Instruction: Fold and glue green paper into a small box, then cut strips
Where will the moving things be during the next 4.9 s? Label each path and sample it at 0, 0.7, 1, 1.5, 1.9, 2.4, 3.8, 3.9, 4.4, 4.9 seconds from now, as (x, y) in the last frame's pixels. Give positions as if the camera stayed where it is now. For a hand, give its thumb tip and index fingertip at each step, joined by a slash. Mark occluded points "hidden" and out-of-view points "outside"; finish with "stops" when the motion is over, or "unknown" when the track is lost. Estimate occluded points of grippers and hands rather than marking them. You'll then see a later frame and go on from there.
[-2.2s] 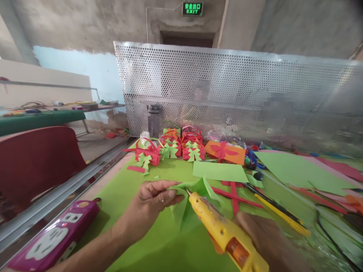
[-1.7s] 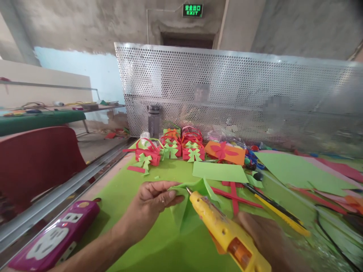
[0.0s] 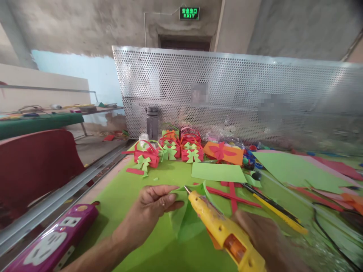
yellow hot glue gun: (223, 229) (223, 229) (224, 227) (239, 184) (274, 193) (262, 199) (277, 213) stops
folded green paper box: (189, 212) (189, 212) (189, 213) (201, 214) (218, 210) (216, 215) (202, 228) (202, 227) (203, 231) (199, 235)
left hand: (176, 195)/(180, 189) (176, 194)/(179, 189) (177, 194)/(179, 188) (184, 194)/(181, 193) (198, 194)/(196, 198) (195, 195)/(199, 180) (194, 203)/(195, 209) (195, 206)/(196, 212) (191, 202)/(193, 198) (191, 208)/(198, 207)
right hand: (231, 231)/(238, 241) (230, 231)/(239, 243) (233, 227)/(240, 239) (258, 197)/(249, 169) (300, 214)/(283, 184) (275, 203)/(264, 189) (200, 209)/(199, 199) (203, 204)/(200, 204) (209, 201)/(207, 209) (206, 207)/(201, 215)

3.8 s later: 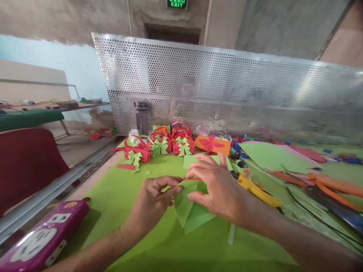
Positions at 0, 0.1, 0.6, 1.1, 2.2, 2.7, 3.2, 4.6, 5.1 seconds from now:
yellow hot glue gun: (254, 188) (254, 188) (254, 188) (254, 188) (254, 188) (254, 188) (246, 186) hidden hidden
folded green paper box: (191, 209) (191, 209) (192, 212) (189, 216) (191, 213) (195, 219) (192, 204) (183, 196) (188, 203)
left hand: (184, 189)/(184, 194) (185, 192)/(185, 196) (181, 189)/(183, 185) (181, 194)/(188, 193) (185, 188)/(179, 199) (189, 193)/(185, 202) (181, 186)/(178, 190) (175, 175)/(175, 180) (179, 181)/(181, 184)
right hand: (189, 194)/(188, 185) (192, 189)/(189, 190) (197, 186)/(195, 193) (194, 192)/(190, 199) (197, 188)/(188, 185) (197, 184)/(186, 179) (236, 173)/(237, 168) unknown

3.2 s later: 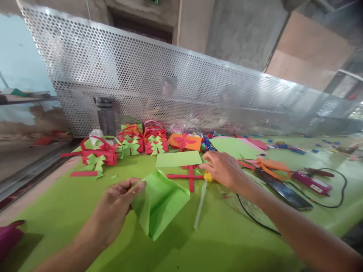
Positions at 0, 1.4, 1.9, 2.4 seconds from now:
yellow hot glue gun: (209, 176) hidden hidden (186, 198)
folded green paper box: (159, 202) (149, 195) (153, 201) (151, 203)
left hand: (147, 186)/(145, 191) (139, 176)/(141, 181) (143, 181)/(148, 184) (143, 182)/(148, 187)

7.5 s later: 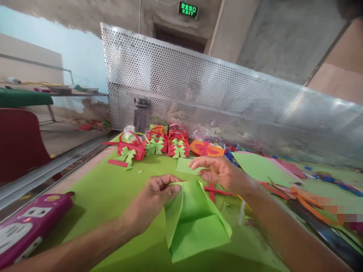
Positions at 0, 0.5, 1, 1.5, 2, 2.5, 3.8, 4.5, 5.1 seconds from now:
folded green paper box: (194, 219) (195, 223) (197, 225) (194, 218) (187, 206) (186, 204) (180, 206) (179, 206) (190, 223)
left hand: (183, 186)/(181, 191) (184, 188)/(182, 194) (188, 194)/(187, 198) (186, 192)/(185, 197) (181, 184)/(182, 177) (183, 186)/(186, 178) (185, 186)/(188, 176) (187, 187)/(189, 177) (185, 191)/(185, 197)
right hand: (199, 176)/(192, 171) (196, 192)/(192, 178) (192, 189)/(189, 178) (192, 179)/(191, 172) (200, 185)/(186, 175) (195, 185)/(183, 175) (188, 194)/(177, 176) (188, 194)/(178, 175) (186, 189)/(184, 183)

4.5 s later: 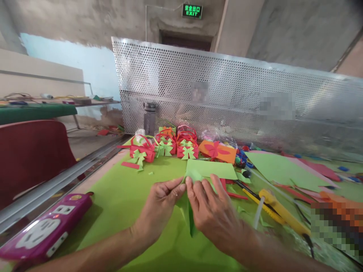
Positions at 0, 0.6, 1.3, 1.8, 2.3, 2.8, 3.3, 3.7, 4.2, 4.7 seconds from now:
folded green paper box: (188, 209) (201, 227) (198, 232) (194, 232) (194, 225) (198, 236) (191, 219) (189, 216) (188, 211) (186, 208)
left hand: (196, 189)/(198, 179) (194, 194)/(195, 200) (193, 200)/(190, 205) (193, 195)/(188, 199) (195, 198)/(183, 208) (197, 198)/(184, 209) (193, 185)/(187, 195) (187, 180)/(183, 191) (185, 180)/(179, 193) (184, 179)/(180, 191)
right hand: (197, 197)/(186, 177) (196, 191)/(193, 185) (197, 197)/(195, 199) (195, 196)/(195, 199) (197, 191)/(201, 196) (195, 199)/(197, 196) (193, 199)/(187, 188) (192, 195)/(185, 190) (199, 196)/(205, 201) (201, 196)/(211, 198)

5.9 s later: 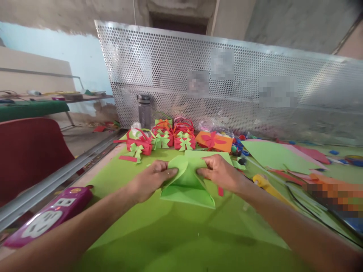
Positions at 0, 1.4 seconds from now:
left hand: (181, 170)/(172, 182) (179, 172)/(164, 188)
right hand: (199, 172)/(200, 177) (205, 173)/(210, 181)

